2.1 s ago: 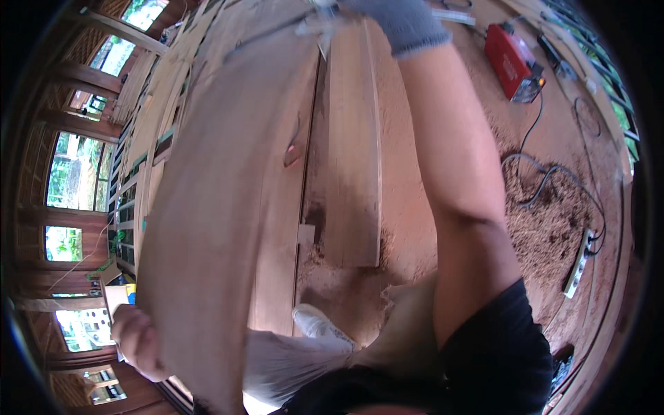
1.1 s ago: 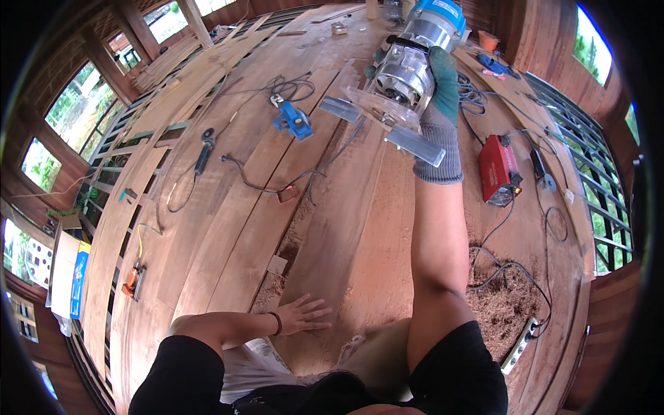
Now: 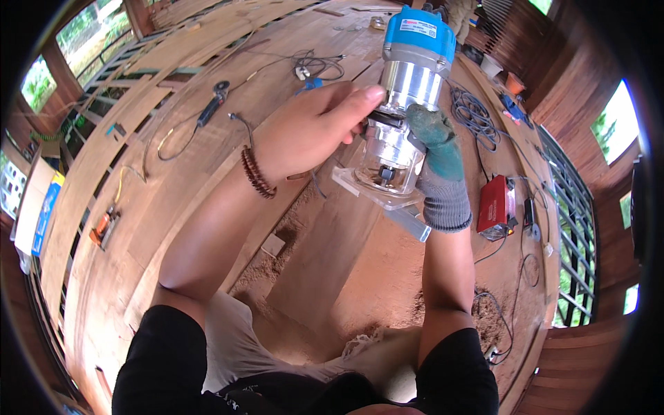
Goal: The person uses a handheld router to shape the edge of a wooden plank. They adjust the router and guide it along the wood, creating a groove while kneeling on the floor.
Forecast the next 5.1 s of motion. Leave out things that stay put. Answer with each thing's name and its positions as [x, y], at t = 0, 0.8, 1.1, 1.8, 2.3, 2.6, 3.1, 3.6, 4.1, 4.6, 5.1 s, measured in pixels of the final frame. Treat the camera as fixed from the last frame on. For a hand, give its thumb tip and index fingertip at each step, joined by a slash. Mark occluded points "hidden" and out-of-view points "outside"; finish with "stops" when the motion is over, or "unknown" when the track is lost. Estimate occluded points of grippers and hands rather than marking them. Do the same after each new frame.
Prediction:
blue and silver handheld router: [403, 112] [371, 96] [381, 92] [355, 121] [342, 132] stops
left hand: [380, 94]/[360, 122] [375, 118]/[324, 134] [388, 130]/[334, 136] [337, 70]/[338, 94] [354, 81]/[366, 87] [353, 81]/[367, 85] [352, 80]/[367, 85] [349, 80]/[367, 86] [350, 82]/[367, 88] [356, 86]/[370, 85] [354, 83]/[371, 84]
right hand: [410, 117]/[395, 95] [392, 108]/[360, 98] [393, 116]/[362, 109] [398, 119]/[327, 110] [382, 118]/[335, 113] [380, 116]/[342, 109] [378, 116]/[342, 110] [380, 118]/[344, 109] [378, 120]/[341, 113] [381, 121]/[339, 113] [378, 118]/[335, 115]

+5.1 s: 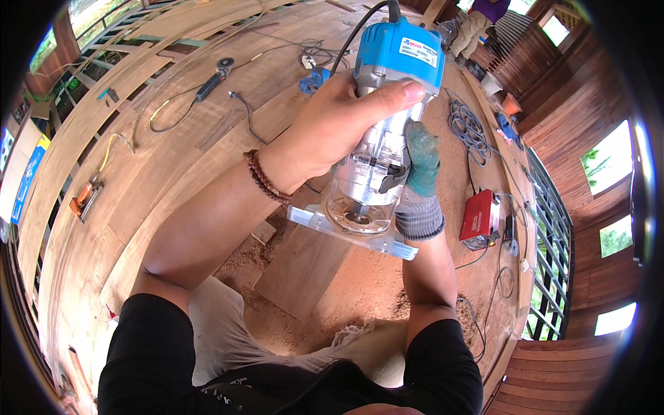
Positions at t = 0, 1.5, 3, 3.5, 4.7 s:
blue and silver handheld router: [381, 133] [366, 128] [352, 97] [348, 85] [368, 122]
left hand: [417, 92]/[420, 93] [371, 70]/[395, 93] [359, 43]/[364, 54] [365, 32]/[357, 31] [395, 73]/[398, 80]
right hand: [416, 125]/[370, 112] [394, 118]/[365, 103] [397, 171]/[402, 144] [377, 150]/[380, 129] [393, 112]/[364, 98]

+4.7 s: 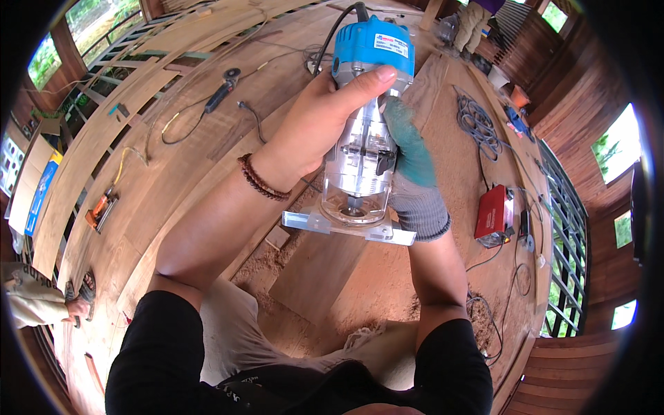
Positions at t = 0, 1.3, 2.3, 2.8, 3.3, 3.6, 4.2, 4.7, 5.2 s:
left hand: [385, 74]/[392, 80] [384, 75]/[400, 87] [394, 92]/[400, 86] [391, 90]/[400, 88] [379, 90]/[394, 92] [380, 91]/[393, 92] [377, 90]/[391, 93] [374, 90]/[390, 97] [372, 85]/[390, 95]
right hand: [389, 112]/[361, 101] [389, 128]/[365, 109] [399, 125]/[371, 110] [394, 123]/[367, 110] [399, 127]/[367, 110] [397, 127]/[367, 109] [395, 127]/[366, 111] [392, 125]/[365, 106] [390, 123]/[365, 107]

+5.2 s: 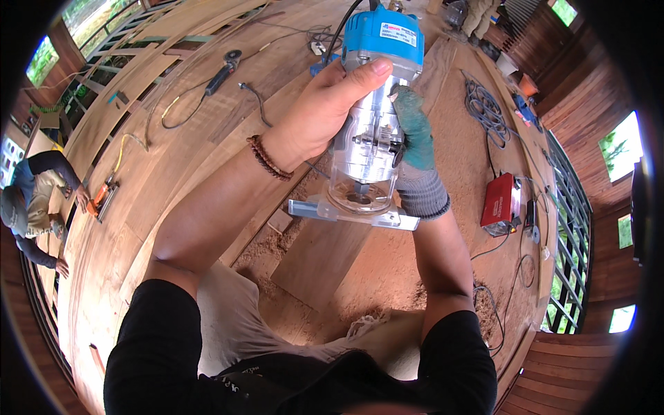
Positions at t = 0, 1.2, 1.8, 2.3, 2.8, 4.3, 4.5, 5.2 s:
left hand: [380, 60]/[399, 72] [384, 71]/[397, 73] [379, 76]/[395, 73] [383, 79]/[398, 79] [394, 84]/[400, 80] [388, 76]/[399, 86] [390, 72]/[400, 81] [392, 69]/[400, 78]

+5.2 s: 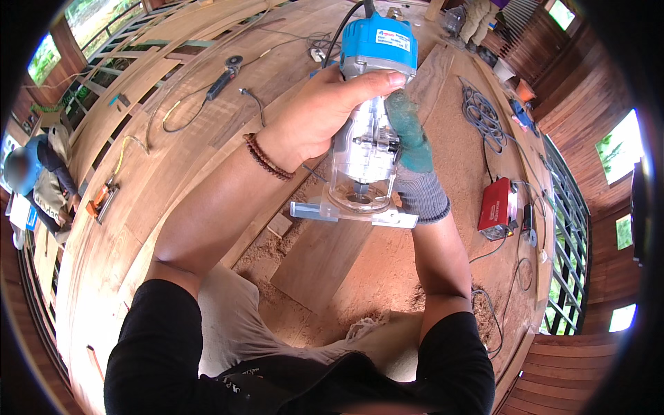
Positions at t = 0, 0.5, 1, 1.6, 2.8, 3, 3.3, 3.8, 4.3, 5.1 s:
blue and silver handheld router: [368, 119] [366, 122] [365, 121] [363, 120] [368, 120] [368, 120] [368, 121] [366, 121] [370, 124] [355, 110]
left hand: [391, 76]/[398, 85] [391, 78]/[397, 88] [391, 77]/[395, 86] [388, 74]/[391, 82] [399, 81]/[400, 81] [400, 82]/[400, 82] [399, 82]/[399, 83] [392, 81]/[395, 85] [396, 86]/[398, 88] [383, 74]/[380, 73]
right hand: [389, 109]/[367, 92] [390, 110]/[361, 95] [388, 110]/[361, 96] [396, 100]/[362, 92] [391, 109]/[360, 97] [389, 112]/[360, 100] [389, 112]/[359, 100] [389, 108]/[357, 98] [387, 120]/[363, 100] [355, 134]/[348, 109]

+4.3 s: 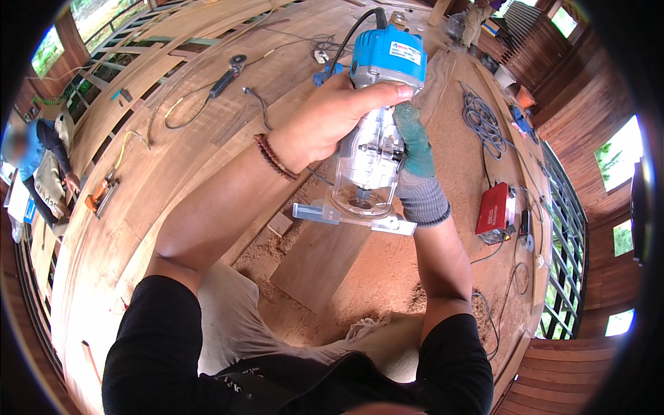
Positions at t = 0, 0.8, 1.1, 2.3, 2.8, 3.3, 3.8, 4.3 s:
blue and silver handheld router: [377, 124] [362, 111] [364, 112] [361, 129] [352, 133] [351, 103] [334, 116] [339, 112]
left hand: [403, 89]/[405, 91] [391, 77]/[387, 76] [393, 81]/[392, 81] [375, 72]/[384, 95] [372, 82]/[377, 102] [376, 65]/[365, 56] [358, 68]/[349, 65] [339, 53]/[359, 70]
right hand: [393, 122]/[370, 102] [362, 135]/[355, 110] [358, 133]/[350, 112] [383, 109]/[361, 103] [371, 108]/[352, 107] [359, 125]/[363, 97] [350, 135]/[350, 123] [392, 92]/[369, 106]

